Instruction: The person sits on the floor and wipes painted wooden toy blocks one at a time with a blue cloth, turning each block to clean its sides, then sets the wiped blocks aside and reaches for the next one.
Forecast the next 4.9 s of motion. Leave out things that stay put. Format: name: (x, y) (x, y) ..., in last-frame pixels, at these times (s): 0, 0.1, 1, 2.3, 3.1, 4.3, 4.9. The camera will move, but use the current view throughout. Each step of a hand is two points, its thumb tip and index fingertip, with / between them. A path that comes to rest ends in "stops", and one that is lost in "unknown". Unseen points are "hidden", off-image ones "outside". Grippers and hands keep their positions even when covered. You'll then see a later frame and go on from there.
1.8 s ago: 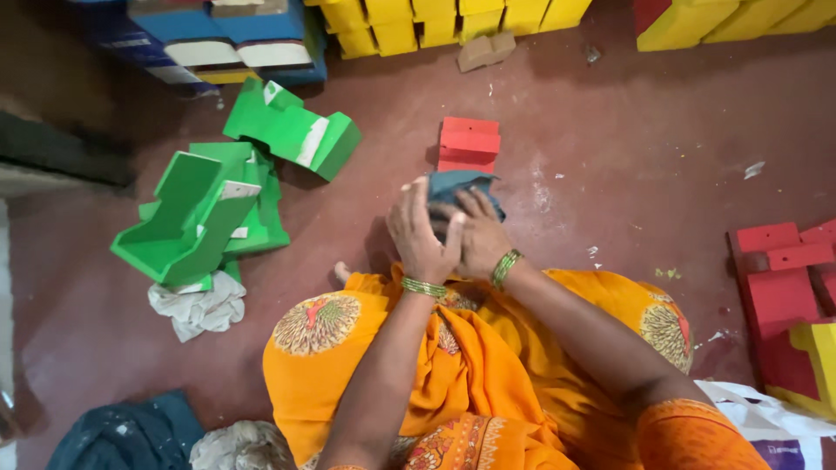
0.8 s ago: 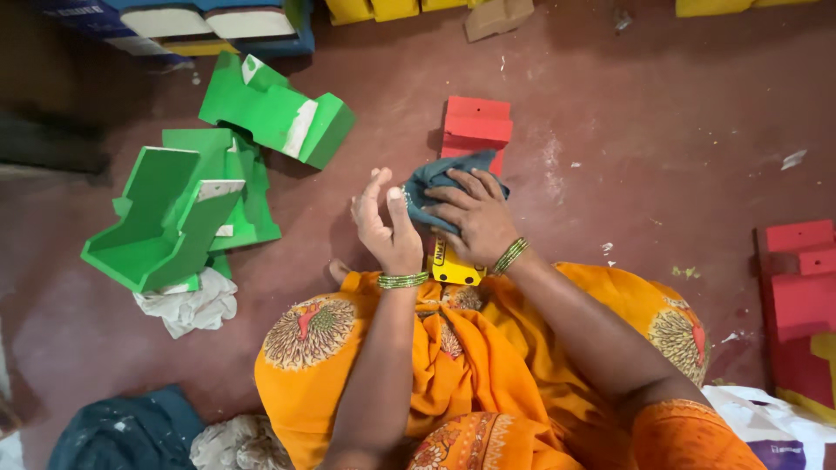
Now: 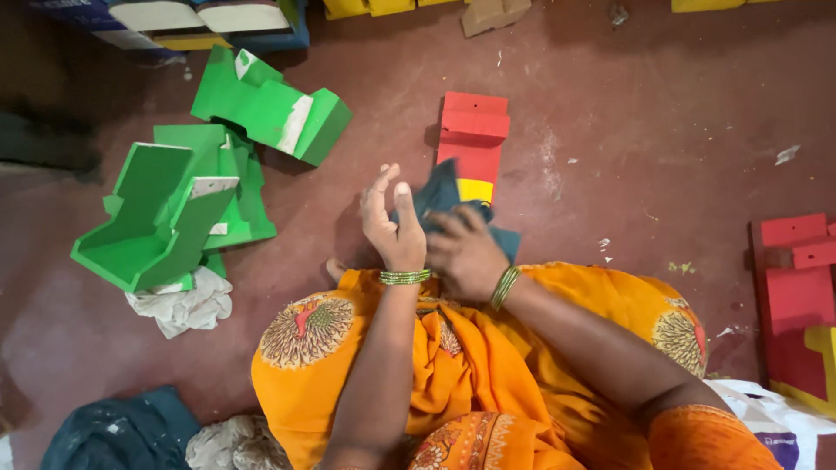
small blue cloth with white pattern: (456, 217) (454, 219) (463, 195) (452, 221) (479, 250) (467, 248) (480, 242)
left hand: (401, 187)/(394, 169) (401, 188)/(394, 170) (407, 185)/(400, 170) (448, 211)/(427, 200) (467, 233)/(447, 226) (432, 250)/(448, 219) (451, 248)/(456, 219)
right hand: (445, 275)/(425, 257) (440, 277)/(419, 259) (460, 233)/(429, 203) (522, 206)/(515, 179) (498, 256)/(465, 236) (552, 186)/(540, 192) (508, 222)/(509, 218)

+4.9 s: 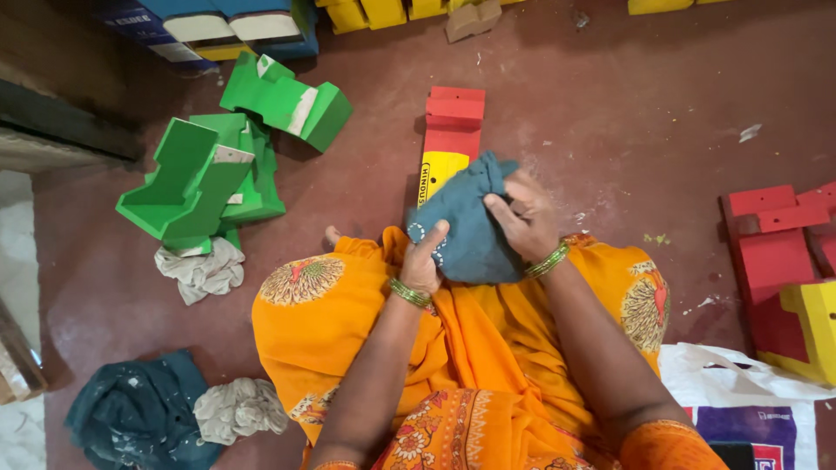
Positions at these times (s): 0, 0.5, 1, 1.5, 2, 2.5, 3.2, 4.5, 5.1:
small blue cloth with white pattern: (468, 222) (477, 228) (485, 234) (480, 242) (483, 266) (508, 172) (476, 237) (461, 238) (451, 234)
left hand: (441, 227)/(448, 206) (457, 234)/(453, 203) (464, 239)/(464, 208) (477, 244)/(481, 189) (492, 260)/(508, 163) (457, 224)/(451, 192) (458, 222)/(456, 205) (460, 211)/(457, 202) (411, 202)/(395, 184)
right hand: (490, 199)/(491, 197) (508, 189)/(503, 182) (511, 190)/(508, 182) (505, 203)/(501, 169) (515, 199)/(478, 218) (506, 196)/(508, 179) (519, 173)/(484, 173) (468, 221)/(459, 206) (453, 223)/(449, 200)

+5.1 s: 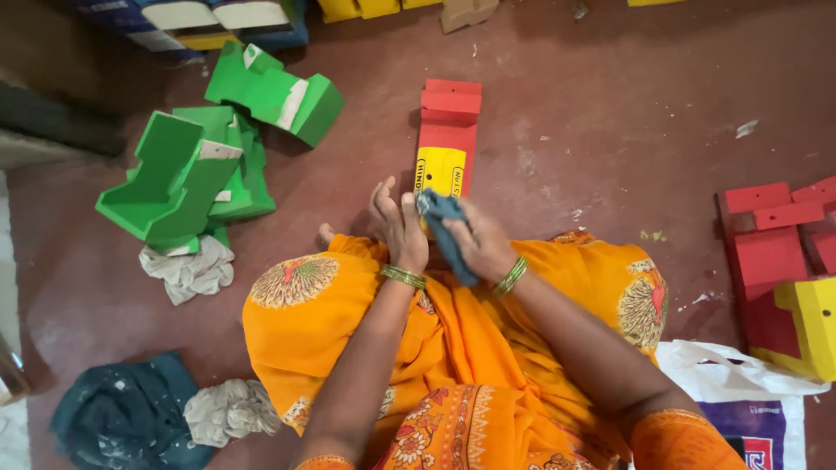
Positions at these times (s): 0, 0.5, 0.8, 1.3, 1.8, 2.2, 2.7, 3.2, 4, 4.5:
small blue cloth with white pattern: (447, 231) (425, 227) (442, 182) (507, 147) (479, 178) (497, 171) (499, 208) (499, 169) (479, 174) (503, 159)
red and yellow wooden toy truck body: (445, 157) (445, 157) (445, 157) (450, 161) (447, 140) (448, 128) stops
left hand: (406, 198)/(388, 180) (358, 160)/(367, 147) (397, 162)/(400, 151) (447, 194)/(429, 169) (458, 180)/(440, 141) (454, 167)/(437, 129) (452, 168)/(434, 129) (456, 170)/(438, 131) stops
right hand: (449, 220)/(445, 196) (446, 238)/(419, 218) (453, 206)/(437, 183) (512, 159)/(517, 135) (476, 166)/(480, 154) (507, 179)/(497, 158) (475, 221)/(462, 223) (478, 182)/(472, 173) (489, 188)/(475, 169) (498, 153)/(502, 125)

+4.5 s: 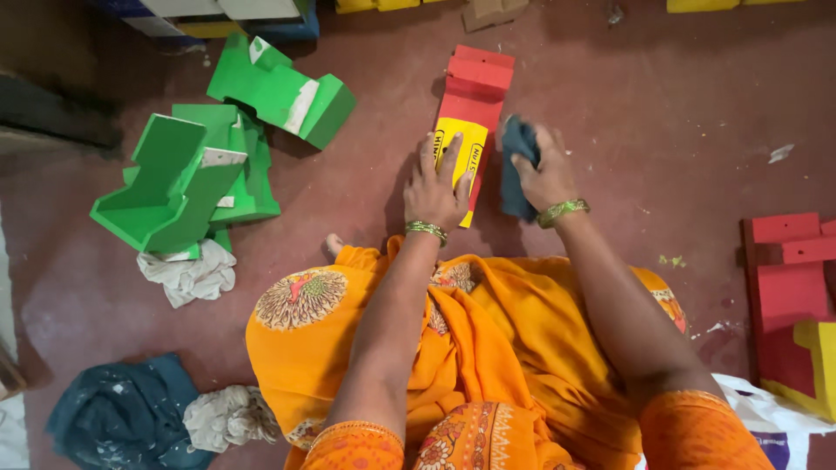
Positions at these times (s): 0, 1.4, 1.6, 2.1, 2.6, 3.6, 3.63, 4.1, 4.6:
small blue cloth with white pattern: (519, 166) (503, 219) (483, 229) (454, 238) (401, 154) (436, 143) (436, 145) (417, 216) (431, 139)
left hand: (467, 175)/(455, 134) (466, 196)/(474, 184) (444, 219)/(473, 205) (441, 226)/(444, 204) (398, 142)/(375, 127) (433, 162)/(439, 140) (432, 165)/(438, 144) (412, 218)/(425, 197) (428, 162)/(437, 144)
right hand: (514, 160)/(520, 129) (508, 204)/(486, 201) (486, 202)/(466, 208) (462, 199)/(478, 179) (459, 196)/(481, 149) (462, 205)/(482, 151) (462, 205)/(482, 150) (467, 194)/(481, 140) (467, 197)/(487, 148)

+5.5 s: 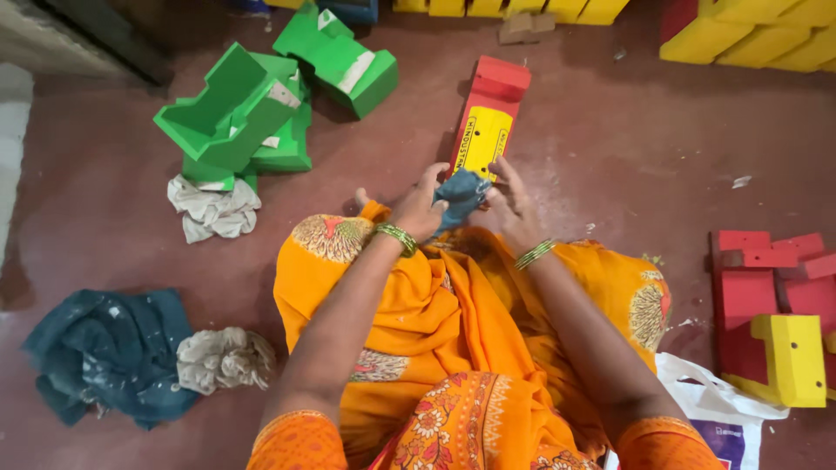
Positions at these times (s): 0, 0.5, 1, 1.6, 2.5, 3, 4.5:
small blue cloth with white pattern: (458, 197) (492, 172) (463, 212) (478, 211) (571, 220) (517, 221) (602, 154)
red and yellow wooden toy truck body: (487, 132) (487, 132) (487, 132) (487, 132) (487, 132) (487, 132) (483, 197)
left hand: (442, 202)/(442, 167) (464, 169)/(456, 139) (450, 136)/(433, 115) (442, 134)/(430, 117) (443, 143)/(436, 130) (429, 160)/(426, 147) (427, 205)/(455, 177)
right hand: (493, 192)/(499, 162) (488, 173)/(490, 158) (482, 226)/(464, 202) (440, 225)/(439, 211) (582, 232)/(579, 226) (539, 227)/(535, 221) (596, 182)/(614, 152)

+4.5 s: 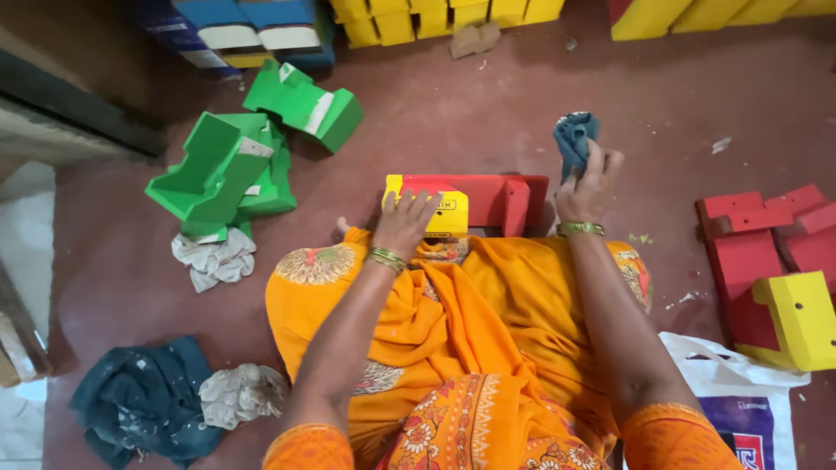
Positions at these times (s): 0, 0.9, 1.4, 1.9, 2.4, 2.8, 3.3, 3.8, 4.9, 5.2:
small blue cloth with white pattern: (575, 142) (480, 196) (398, 203) (601, 197) (512, 208) (598, 188) (545, 154) (512, 189) (478, 150) (519, 197)
red and yellow wooden toy truck body: (464, 205) (466, 217) (481, 238) (471, 232) (463, 236) (465, 211) (444, 192) stops
left hand: (416, 220)/(438, 189) (460, 246)/(459, 220) (458, 260)/(457, 255) (448, 252)/(452, 230) (441, 253)/(448, 224) (444, 252)/(449, 201) (428, 225)/(415, 171) (423, 225)/(409, 169) (431, 221)/(417, 165) (433, 222)/(419, 166)
right hand: (575, 171)/(586, 139) (510, 191)/(496, 197) (419, 216)/(406, 205) (622, 215)/(604, 190) (527, 222)/(509, 208) (611, 195)/(606, 170) (554, 172)/(553, 142) (532, 197)/(509, 184) (494, 167)/(471, 152) (548, 195)/(532, 185)

